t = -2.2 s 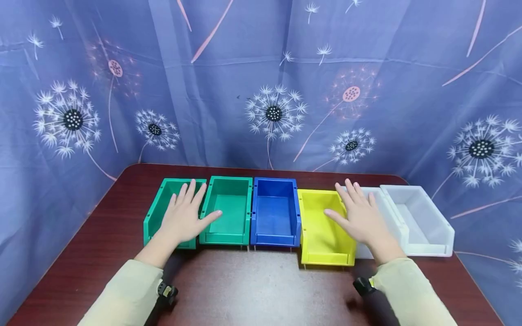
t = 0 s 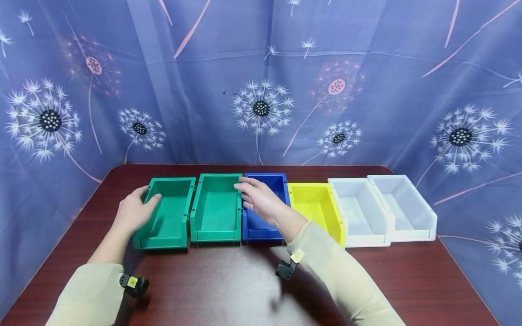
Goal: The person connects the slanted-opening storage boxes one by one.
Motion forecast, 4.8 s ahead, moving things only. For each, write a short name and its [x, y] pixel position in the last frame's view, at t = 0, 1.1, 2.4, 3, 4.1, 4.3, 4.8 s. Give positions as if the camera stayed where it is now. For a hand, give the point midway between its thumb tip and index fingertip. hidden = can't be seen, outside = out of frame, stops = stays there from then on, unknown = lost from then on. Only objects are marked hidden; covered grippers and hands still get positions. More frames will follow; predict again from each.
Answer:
green storage box: [166, 213] [151, 214] [151, 214] [154, 214] stops
green storage box: [218, 208] [204, 210] [207, 200] [208, 203] [210, 204] stops
left hand: [155, 189] [135, 197] [136, 197] stops
right hand: [239, 181] [227, 186] [232, 187] [233, 188] [212, 182] [230, 177] [234, 176]

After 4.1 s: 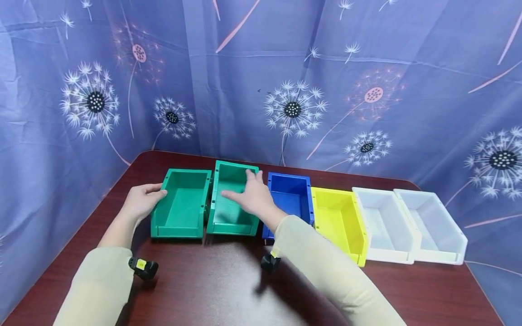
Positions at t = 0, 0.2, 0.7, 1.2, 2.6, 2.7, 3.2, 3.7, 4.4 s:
right hand: [239, 178] [256, 175] [260, 174] [264, 174] [262, 172] [263, 172] [257, 173] [241, 175] [260, 172]

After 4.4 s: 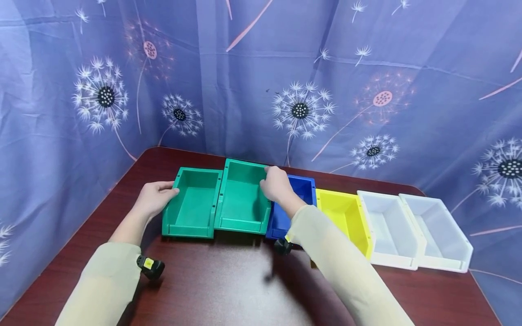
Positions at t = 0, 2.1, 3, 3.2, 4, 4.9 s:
green storage box: [243, 197] [246, 209] [241, 211] [241, 211] [232, 212] [241, 202]
right hand: [266, 172] [220, 195] [267, 179] [269, 183] [249, 186] [265, 179]

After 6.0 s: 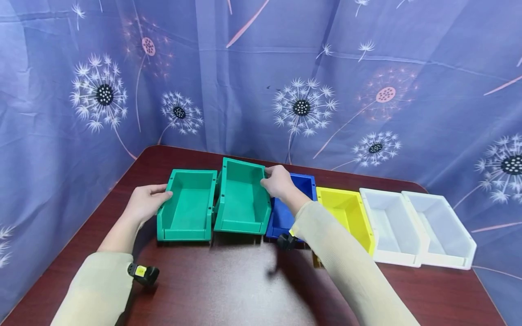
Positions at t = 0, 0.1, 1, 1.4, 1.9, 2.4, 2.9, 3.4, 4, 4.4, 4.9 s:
green storage box: [188, 206] [189, 206] [192, 204] [200, 205] [198, 206] [196, 203] [197, 202] [201, 200] [208, 200] stops
green storage box: [243, 197] [243, 198] [242, 195] [242, 196] [241, 198] [239, 200] [238, 202] stops
left hand: [172, 188] [172, 188] [174, 189] [175, 190] [175, 190] [175, 190] [175, 189] [175, 188] [203, 181] [220, 189] [220, 191]
right hand: [265, 174] [265, 174] [236, 171] [230, 172] [219, 178] [217, 181] [218, 184] [218, 187] [225, 184] [266, 182] [318, 185]

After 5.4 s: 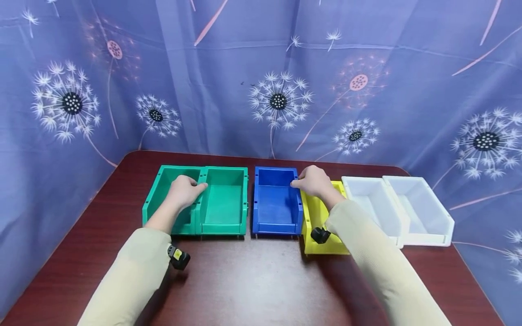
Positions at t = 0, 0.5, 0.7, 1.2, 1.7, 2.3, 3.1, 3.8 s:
blue storage box: [277, 201] [276, 190] [277, 187] [280, 193] [281, 195] [281, 193] [280, 196] [279, 200]
left hand: [202, 189] [202, 191] [204, 191] [206, 192] [209, 191] [209, 192] [214, 191] [213, 187]
right hand: [299, 185] [296, 168] [299, 170] [301, 174] [302, 176] [277, 173] [257, 183] [256, 188]

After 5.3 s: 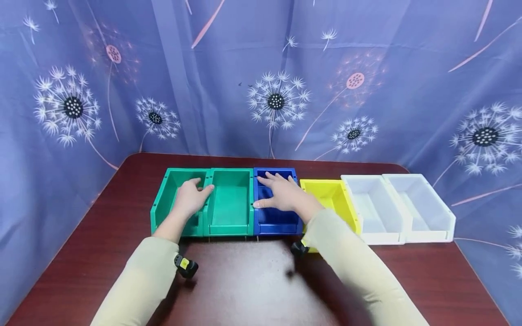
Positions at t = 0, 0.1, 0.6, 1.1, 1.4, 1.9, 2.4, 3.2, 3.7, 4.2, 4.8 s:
green storage box: [179, 202] [179, 202] [179, 202] [168, 198] [163, 198] [153, 198] stops
green storage box: [230, 202] [230, 202] [230, 202] [217, 199] [211, 199] [202, 200] stops
blue storage box: [277, 203] [277, 203] [277, 203] [264, 201] [258, 200] [249, 201] stops
yellow storage box: [329, 215] [329, 215] [329, 215] [328, 217] [326, 217] [306, 216] [306, 211] [300, 193] stops
left hand: [208, 181] [210, 178] [256, 189] [244, 189] [237, 190] [228, 190] stops
right hand: [257, 190] [260, 191] [289, 189] [328, 191] [332, 193] [329, 195] [328, 204] [324, 184] [322, 187] [323, 186] [312, 184]

